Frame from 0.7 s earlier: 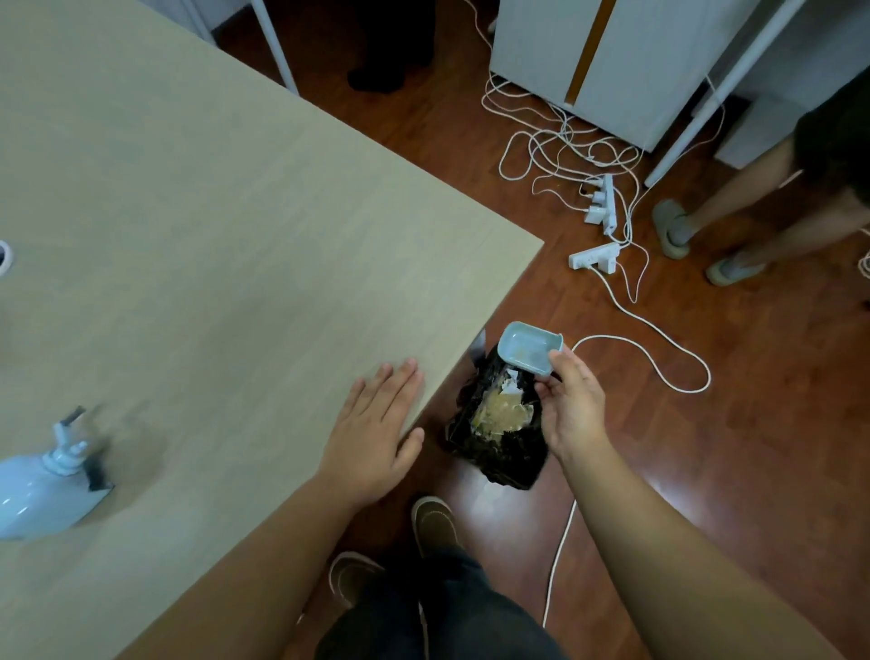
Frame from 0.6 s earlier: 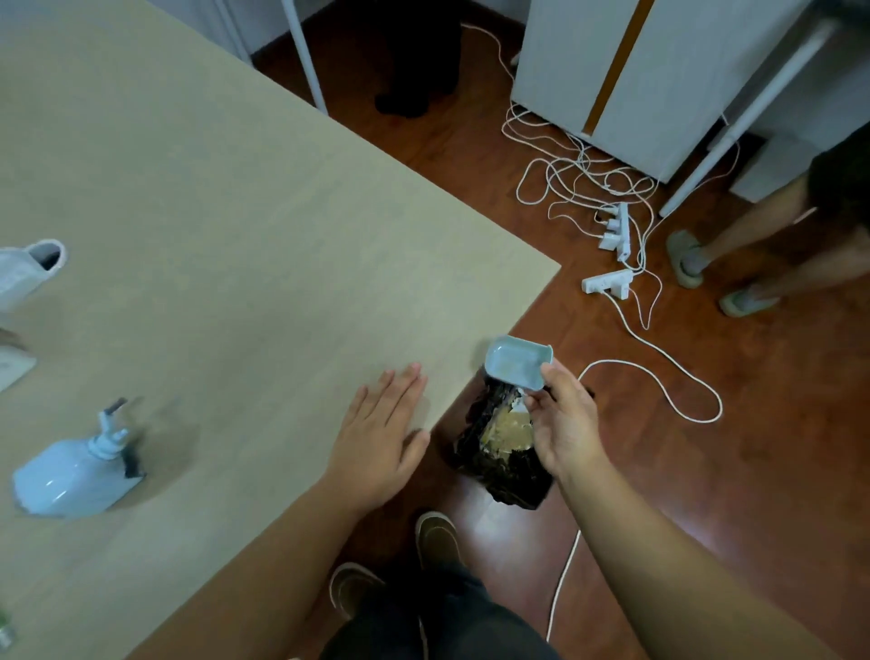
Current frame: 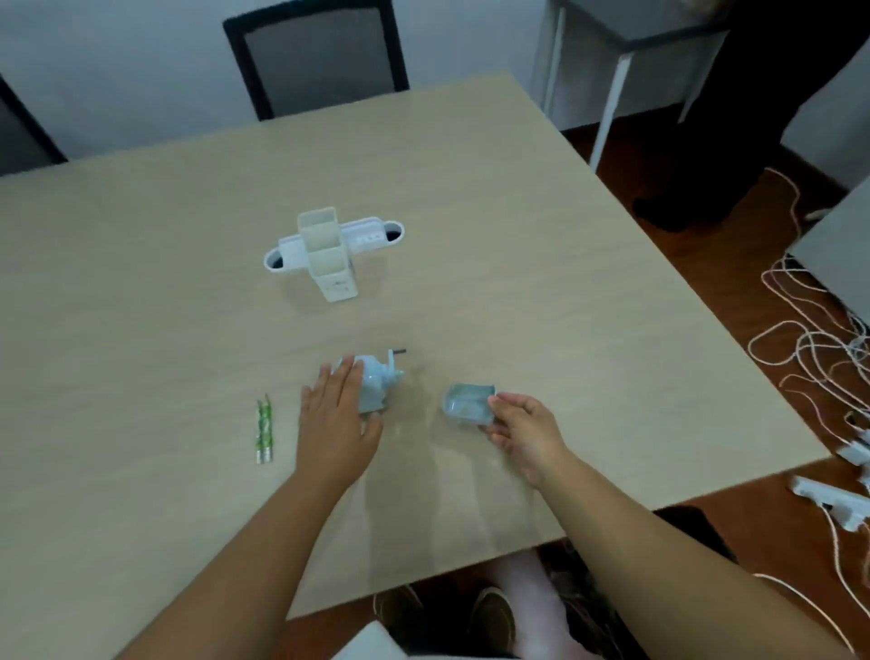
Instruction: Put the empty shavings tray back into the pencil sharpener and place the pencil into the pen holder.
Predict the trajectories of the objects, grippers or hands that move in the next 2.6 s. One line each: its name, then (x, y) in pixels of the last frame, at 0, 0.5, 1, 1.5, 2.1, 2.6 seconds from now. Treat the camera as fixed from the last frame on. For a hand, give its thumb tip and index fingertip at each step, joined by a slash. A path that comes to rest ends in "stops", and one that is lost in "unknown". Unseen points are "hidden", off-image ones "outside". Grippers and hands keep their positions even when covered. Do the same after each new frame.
translucent blue shavings tray: (469, 403) (399, 385) hidden hidden hidden hidden
green patterned pencil: (260, 431) (260, 431) (254, 428) (249, 425) (226, 376) (279, 253)
green patterned pencil: (268, 429) (268, 429) (268, 429) (276, 428) (285, 383) (338, 247)
left hand: (375, 417)/(359, 368) (349, 414)/(352, 369) (309, 398)/(287, 357) (250, 442)/(250, 433) (230, 382)/(229, 367) (286, 260)/(281, 257)
right hand: (489, 400)/(494, 400) (408, 371)/(404, 384) (429, 365)/(412, 367) (268, 423)/(266, 419) (249, 377)/(256, 375) (317, 237)/(323, 238)

